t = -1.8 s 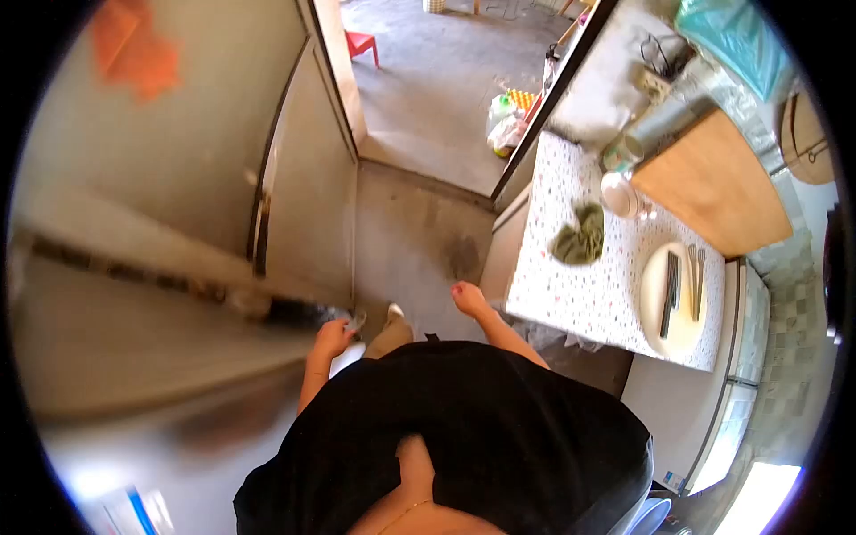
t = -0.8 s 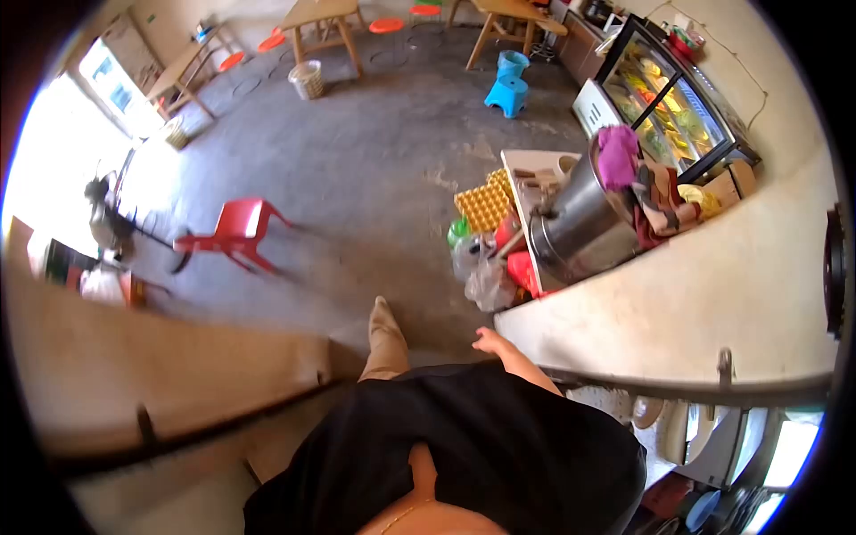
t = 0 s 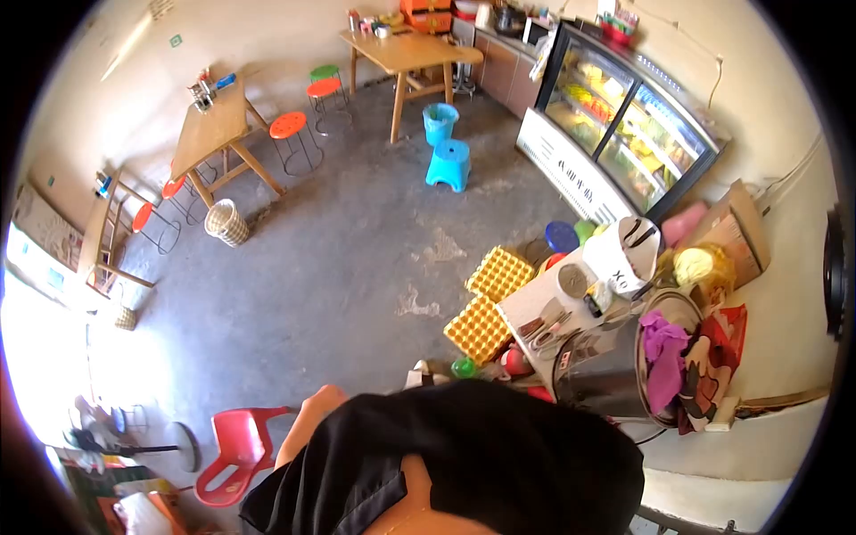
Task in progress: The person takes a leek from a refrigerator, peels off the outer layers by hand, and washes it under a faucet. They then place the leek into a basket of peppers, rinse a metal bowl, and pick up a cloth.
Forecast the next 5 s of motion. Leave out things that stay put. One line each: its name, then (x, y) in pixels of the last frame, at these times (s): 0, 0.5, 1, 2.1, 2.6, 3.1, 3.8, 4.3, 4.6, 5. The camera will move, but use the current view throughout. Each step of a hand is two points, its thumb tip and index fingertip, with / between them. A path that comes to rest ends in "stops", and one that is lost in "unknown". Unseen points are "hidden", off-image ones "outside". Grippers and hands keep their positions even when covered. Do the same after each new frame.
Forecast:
left hand: (328, 398)/(327, 388) (277, 125)/(281, 120) (404, 123)/(405, 117) (532, 58)/(533, 59) (495, 41)/(497, 36) (492, 53)/(488, 53) (475, 43)/(472, 44) (488, 55)/(487, 57) (504, 58)/(504, 59) (555, 82)/(559, 86)
right hand: (488, 397)/(488, 396) (516, 96)/(510, 89) (510, 155)/(513, 150) (533, 56)/(536, 61) (516, 25)/(512, 27) (501, 63)/(504, 66) (500, 55)/(503, 60) (515, 67)/(516, 72) (525, 77)/(525, 82) (557, 119)/(559, 125)

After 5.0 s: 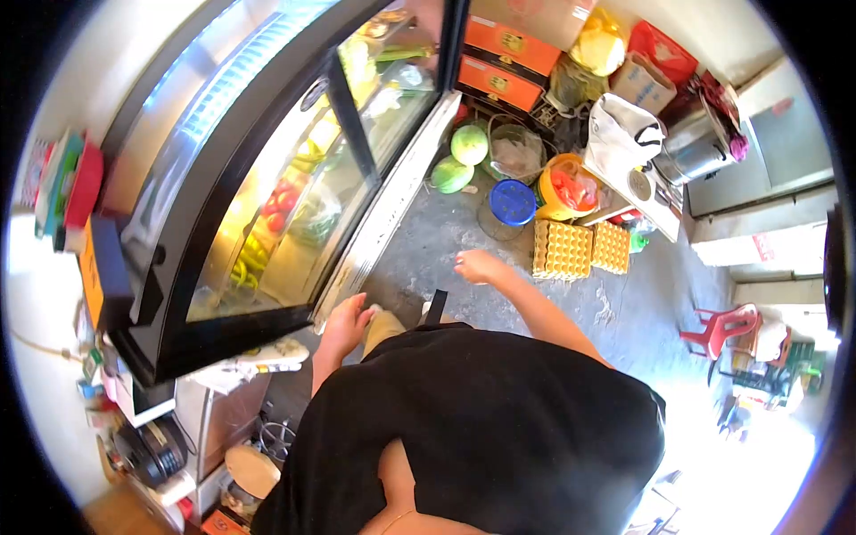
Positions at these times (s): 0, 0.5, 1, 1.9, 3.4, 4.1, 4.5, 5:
black-framed sliding glass refrigerator door: (395, 80) (395, 80) (384, 64) (384, 82) stops
left hand: (371, 309)/(363, 296) (426, 166)/(425, 156) (427, 132)/(427, 128) (426, 150)/(426, 147) (432, 161)/(430, 159) (438, 159)/(438, 156) (423, 106)/(423, 106) (403, 71)/(403, 76)
right hand: (455, 269)/(455, 261) (459, 94)/(460, 89) (446, 35)/(449, 25) (413, 96)/(409, 89) (438, 121)/(444, 111) (428, 116)/(427, 110) (441, 130)/(440, 126) (436, 124)/(437, 119)

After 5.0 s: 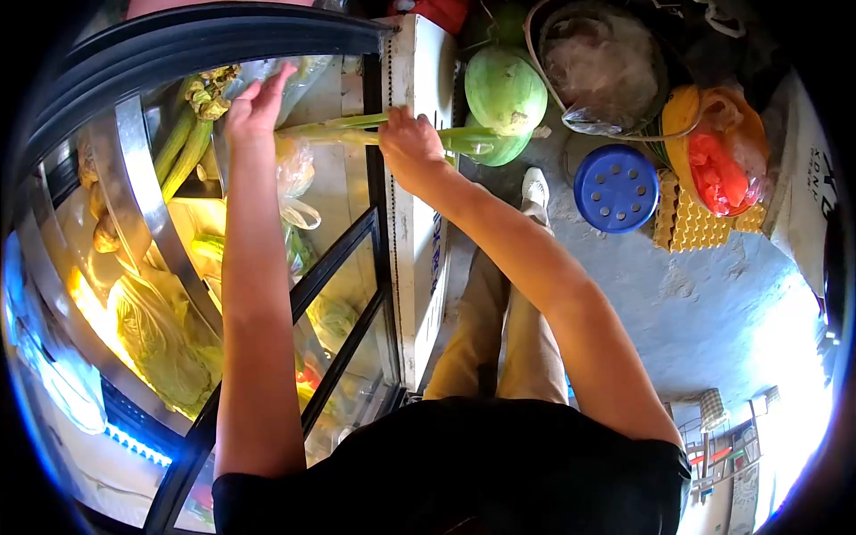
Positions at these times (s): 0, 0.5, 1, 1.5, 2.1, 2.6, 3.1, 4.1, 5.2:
long leek with curved white stalk: (381, 138) (351, 135) (404, 149) (438, 197) (451, 217) (464, 219) (432, 210) (415, 209) (412, 218)
slender leek with thin green leaves: (374, 134) (344, 131) (398, 142) (430, 188) (440, 215) (452, 216) (417, 207) (418, 197) (424, 168)
left hand: (257, 76)/(274, 66) (263, 77)/(271, 72) (305, 136)/(293, 124) (358, 118)/(345, 84) (353, 149)/(331, 129) (327, 169)/(297, 150) (395, 176)/(416, 180) (386, 164)/(393, 164) (392, 194)/(402, 192)
right hand: (401, 148)/(397, 130) (368, 141)/(363, 119) (446, 169)/(443, 148) (472, 227)/(480, 203) (497, 266)/(512, 239) (528, 281)/(543, 251) (474, 247)/(495, 228) (471, 235)/(469, 239) (495, 190)/(489, 170)

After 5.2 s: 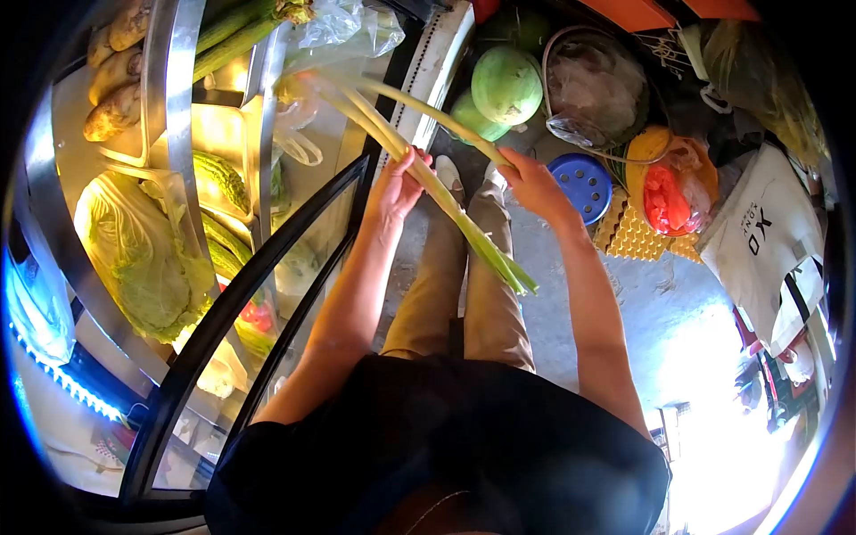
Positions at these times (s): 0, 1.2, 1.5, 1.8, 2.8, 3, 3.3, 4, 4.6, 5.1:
long leek with curved white stalk: (417, 170) (426, 164) (417, 179) (396, 161) (523, 194) (585, 266) (583, 296) (580, 314) (575, 350) (574, 385)
slender leek with thin green leaves: (461, 131) (415, 124) (409, 80) (347, 53) (338, 53) (338, 53) (340, 56) (337, 48) stops
black-framed sliding glass refrigerator door: (254, 354) (254, 354) (254, 354) (254, 354) (254, 354) (254, 354) (254, 354) (282, 310) (193, 317) (555, 512)
left hand: (407, 145)/(414, 146) (411, 143)/(413, 130) (406, 162)/(408, 148) (408, 159)/(415, 145) (442, 149)/(442, 146) (410, 92)/(423, 62) (374, 63)/(382, 55) (348, 165)/(331, 150) (402, 60)/(402, 57) (553, 359)/(552, 342)
right hand: (500, 163)/(497, 147) (444, 142)/(450, 140) (400, 87)/(393, 74) (321, 64)/(313, 59) (563, 269)/(569, 267) (594, 331)/(595, 335) (572, 341)/(568, 351) (569, 354)/(563, 361) (554, 384)/(549, 390) (552, 414)/(543, 415)

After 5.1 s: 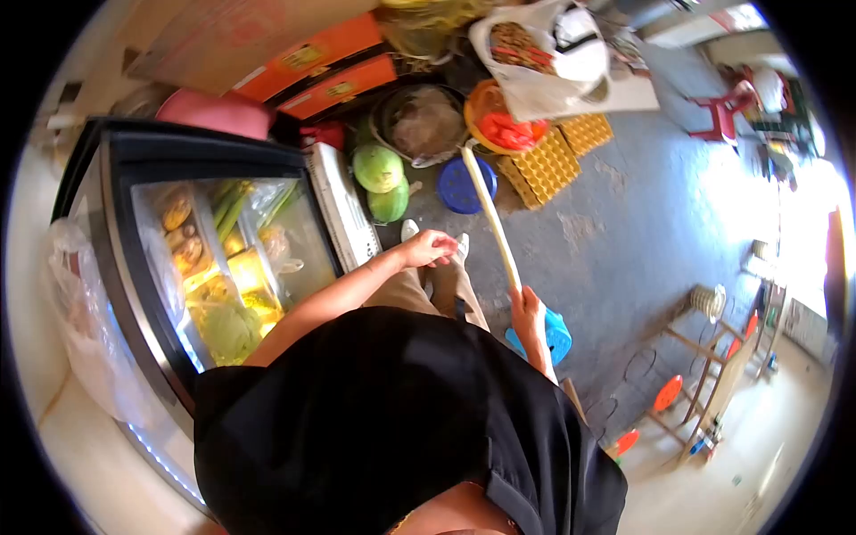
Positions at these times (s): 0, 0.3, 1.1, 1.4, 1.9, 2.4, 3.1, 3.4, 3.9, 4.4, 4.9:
long leek with curved white stalk: (506, 254) (563, 235) (699, 298) (740, 259) (763, 210) (753, 178) (771, 128) (766, 103) (756, 65) (726, 13) hidden
thin pale strips of leek peel: hidden hidden hidden hidden (780, 235) (771, 266) (774, 141) (776, 117) (753, 63) (734, 16) hidden
left hand: (454, 243)/(455, 241) (567, 223)/(569, 224) (713, 262)/(707, 263) (745, 266)/(741, 238) (759, 209)/(760, 206) (749, 174)/(748, 171) (766, 131)/(764, 137) (761, 106)/(759, 113) (751, 67)/(749, 73) (727, 16)/(730, 28) unknown
right hand: (515, 286)/(518, 297) (577, 276)/(562, 274) (708, 309)/(704, 308) (747, 265)/(746, 266) (785, 251)/(783, 252) (791, 276)/(792, 277) (785, 123)/(778, 115) (777, 96)/(775, 97) unknown

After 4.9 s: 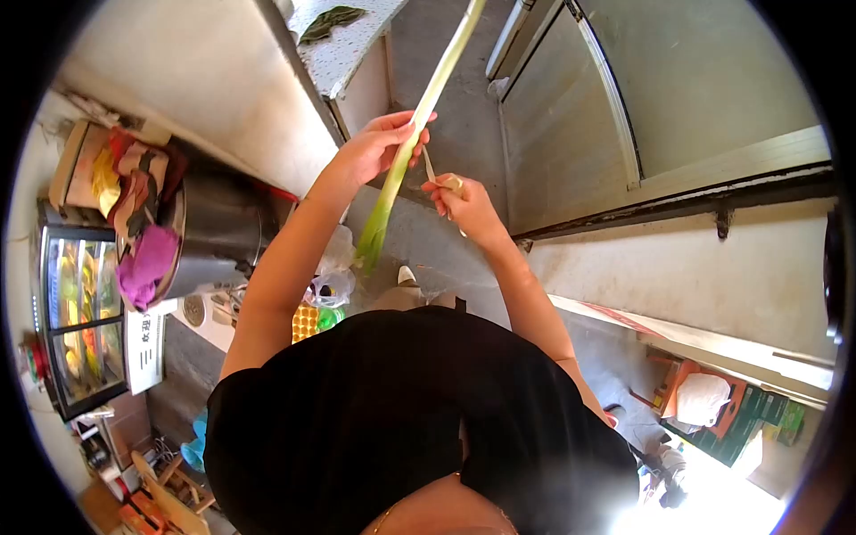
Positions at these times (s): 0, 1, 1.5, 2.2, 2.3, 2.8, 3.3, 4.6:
long leek with curved white stalk: (415, 130) outside outside outside outside outside outside outside
thin pale strips of leek peel: (441, 185) (495, 24) outside outside outside outside outside outside
left hand: (415, 123)/(435, 116) outside outside outside outside outside outside outside
right hand: (438, 188)/(428, 190) (484, 19)/(489, 27) outside outside outside outside outside outside

